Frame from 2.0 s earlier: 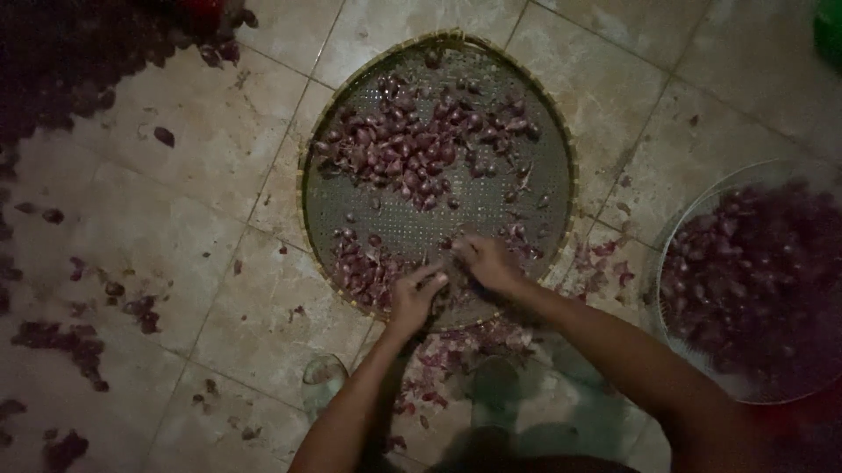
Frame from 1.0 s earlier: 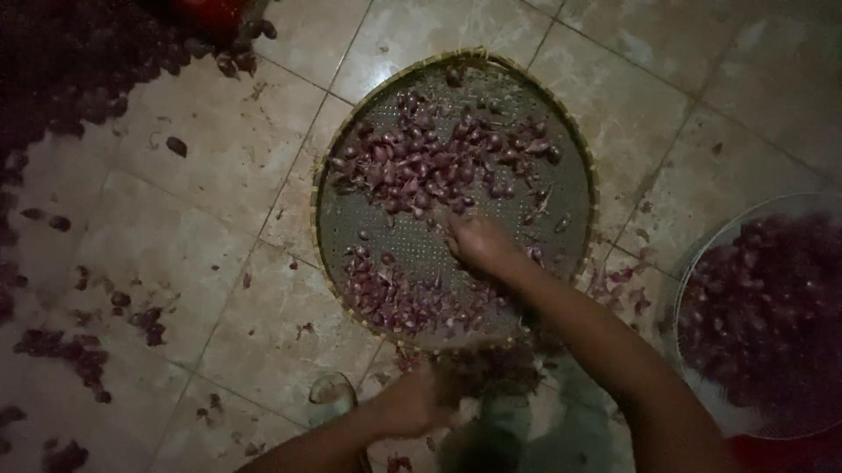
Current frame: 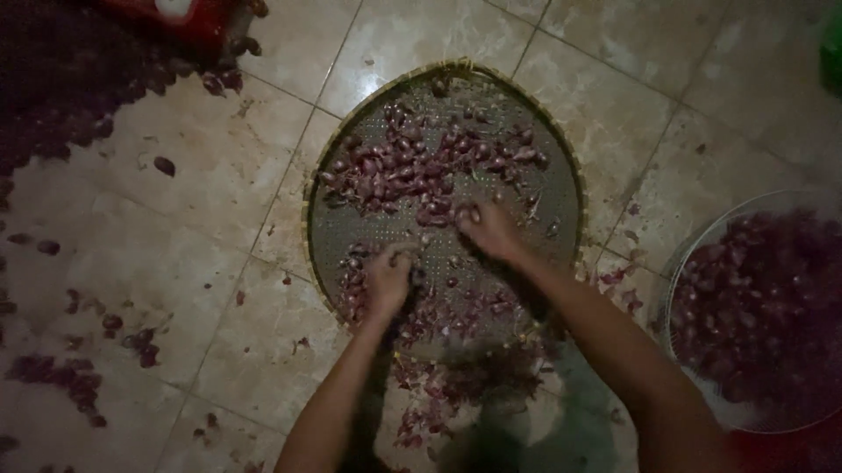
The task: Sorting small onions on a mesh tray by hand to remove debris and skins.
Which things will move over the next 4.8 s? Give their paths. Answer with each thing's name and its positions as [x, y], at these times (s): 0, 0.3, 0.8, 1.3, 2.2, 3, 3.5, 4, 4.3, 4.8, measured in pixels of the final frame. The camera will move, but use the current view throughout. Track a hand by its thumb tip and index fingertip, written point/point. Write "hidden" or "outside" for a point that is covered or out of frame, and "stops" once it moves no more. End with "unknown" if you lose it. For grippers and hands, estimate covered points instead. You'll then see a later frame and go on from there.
handful of small red onions: [471, 218] [462, 273] [461, 283] [474, 282] [496, 314] [506, 334] [511, 329] [528, 334] [540, 340] [738, 317]
left hand: [410, 258]/[415, 248] [450, 265]/[447, 258] [445, 269]/[453, 272] [464, 271]/[461, 271] [520, 333]/[506, 290] [523, 350]/[525, 315] [498, 328]/[491, 324] [503, 338]/[499, 325] [511, 336]/[505, 322] [433, 283]/[433, 295]
right hand: [459, 222]/[464, 213] [459, 266]/[462, 263] [478, 272]/[472, 267] [483, 271]/[480, 273] [509, 304]/[503, 301] [531, 319]/[518, 328] [518, 319]/[511, 315] [505, 342]/[506, 321] [514, 351]/[519, 332] [711, 316]/[715, 303]

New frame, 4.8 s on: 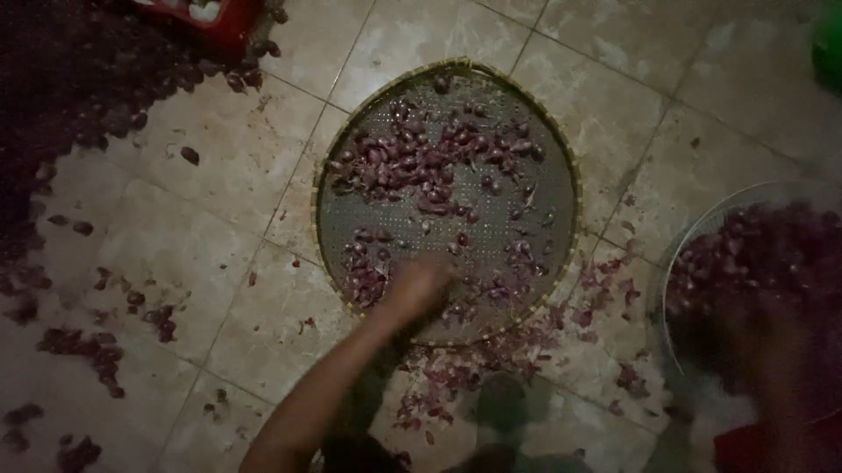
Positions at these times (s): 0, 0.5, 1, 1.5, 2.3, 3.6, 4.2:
handful of small red onions: hidden [383, 248] [399, 259] [443, 262] [443, 266] [457, 297] [433, 303]
left hand: [441, 270]/[441, 282] [392, 235]/[387, 230] [397, 237]/[401, 246] [430, 242]/[437, 237] [447, 246]/[440, 254] [477, 325]/[473, 291] [460, 316]/[452, 288]
right hand: [721, 320]/[726, 308] [536, 211]/[531, 201] [428, 224]/[428, 214] [447, 240]/[447, 247] [460, 253]/[459, 258] [530, 327]/[531, 323] [455, 306]/[455, 302]

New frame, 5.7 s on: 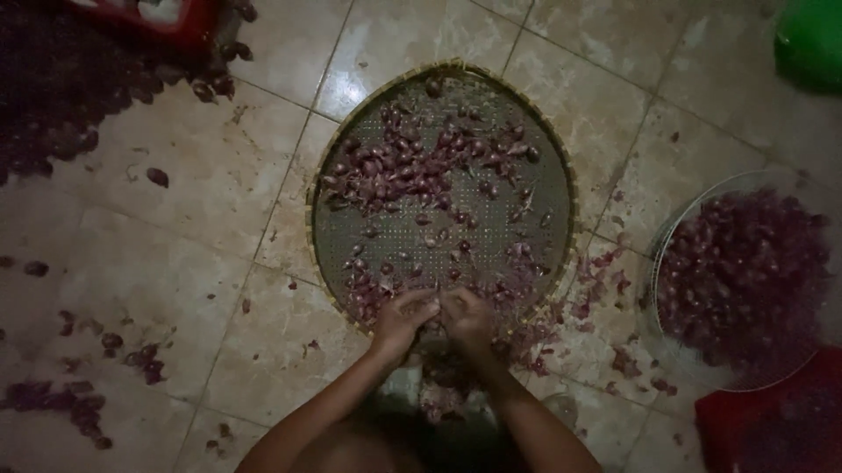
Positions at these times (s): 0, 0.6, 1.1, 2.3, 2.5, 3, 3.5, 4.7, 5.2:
handful of small red onions: [432, 310] [424, 313] [430, 310] [431, 211] [435, 217] [395, 209] [417, 232] [424, 270] [422, 285]
left hand: [434, 306]/[431, 294] [432, 307]/[426, 294] [431, 316]/[432, 286] [423, 199]/[429, 207] [428, 217]/[429, 205] [396, 199]/[407, 196] [424, 230]/[422, 222] [426, 275]/[417, 262] [421, 272]/[420, 281]
right hand: [445, 295]/[442, 303] [437, 287]/[438, 303] [433, 284]/[434, 277] [448, 207]/[444, 198] [441, 225]/[453, 226] [477, 195]/[474, 187] [471, 216]/[471, 204] [462, 252]/[462, 250] [429, 286]/[433, 277]

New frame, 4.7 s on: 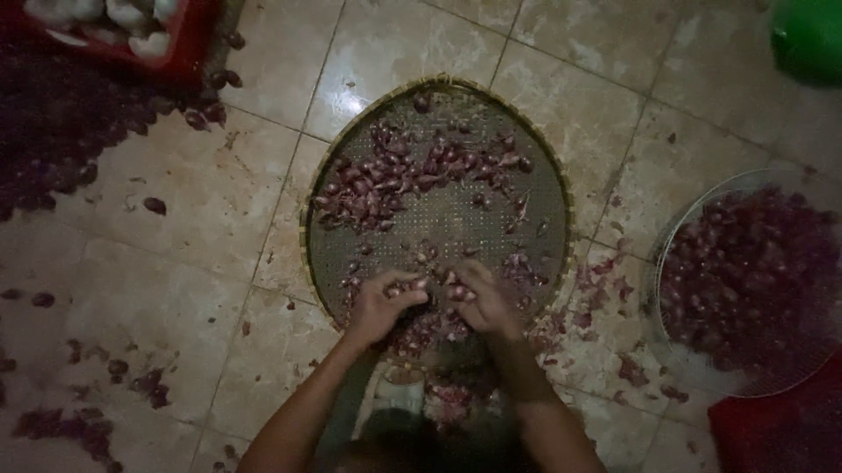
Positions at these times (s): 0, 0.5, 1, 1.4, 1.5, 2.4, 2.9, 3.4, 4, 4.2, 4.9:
handful of small red onions: [421, 286] [419, 302] [419, 307] [419, 311] [422, 315] [507, 291] [752, 325] hidden hidden hidden hidden
handful of small red onions: hidden hidden hidden hidden hidden hidden hidden [393, 263] [405, 322] [410, 325] [396, 244]
left hand: [422, 293]/[413, 279] [417, 290]/[417, 298] [385, 280]/[391, 297] [389, 283]/[405, 283] [401, 287]/[418, 292] [406, 300]/[409, 292] [371, 279]/[369, 275] [407, 253]/[409, 247] [414, 313]/[413, 301] [417, 323]/[410, 299] [404, 242]/[401, 234]
right hand: [458, 266]/[459, 264] [426, 302]/[431, 293] [445, 291]/[443, 284] [434, 288]/[427, 296] [432, 284]/[423, 293] [534, 264]/[525, 278] [793, 312]/[802, 313] [542, 258]/[550, 253] [402, 337]/[403, 328] [416, 325]/[411, 316] [449, 348]/[459, 339]

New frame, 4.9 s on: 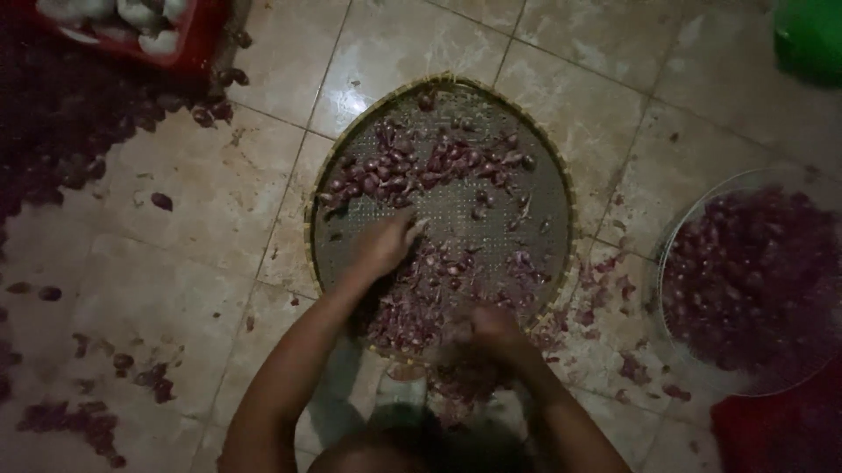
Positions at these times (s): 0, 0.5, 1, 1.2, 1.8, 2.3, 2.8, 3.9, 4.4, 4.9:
handful of small red onions: [405, 236] [431, 305] [419, 308] [414, 306] [367, 196] [380, 249] [417, 286] [440, 306] [486, 291] [795, 316]
left hand: [413, 234]/[410, 227] [434, 283]/[436, 280] [419, 283]/[422, 289] [416, 295]/[418, 287] [372, 184]/[373, 169] [380, 217]/[396, 221] [414, 257]/[425, 250] [438, 287]/[444, 262] [456, 255]/[454, 235] [446, 211]/[445, 195]
right hand: [457, 341]/[467, 333] [438, 295]/[444, 278] [452, 330]/[443, 315] [459, 323]/[455, 318] [403, 203]/[399, 185] [431, 222]/[436, 220] [430, 266]/[432, 261] [456, 276]/[428, 276] [494, 278]/[492, 277] [828, 309]/[831, 293]

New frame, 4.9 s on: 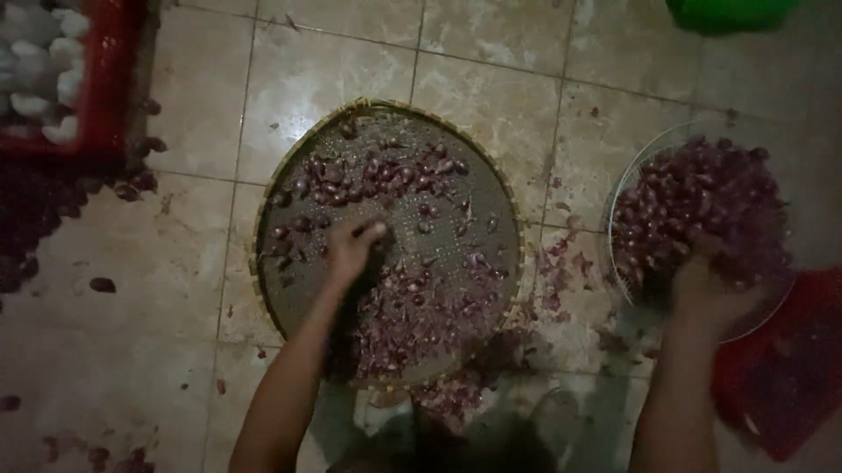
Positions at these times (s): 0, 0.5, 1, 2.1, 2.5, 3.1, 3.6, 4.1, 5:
handful of small red onions: [368, 236] [374, 298] [364, 304] [359, 315] [367, 315] [303, 287] [301, 239] [273, 215] [293, 265]
left hand: [381, 229]/[378, 214] [373, 282]/[377, 293] [366, 298]/[363, 291] [368, 315]/[365, 303] [359, 300]/[360, 303] [307, 271]/[313, 268] [304, 238]/[304, 239] [280, 202]/[273, 186] [279, 232]/[288, 234]
right hand: [742, 250]/[743, 235] [376, 284]/[378, 278] [397, 283]/[400, 270] [381, 290]/[380, 305] [359, 313]/[357, 293] [375, 284]/[393, 303] [346, 212]/[343, 193] [324, 216]/[327, 210] [301, 193]/[315, 194]

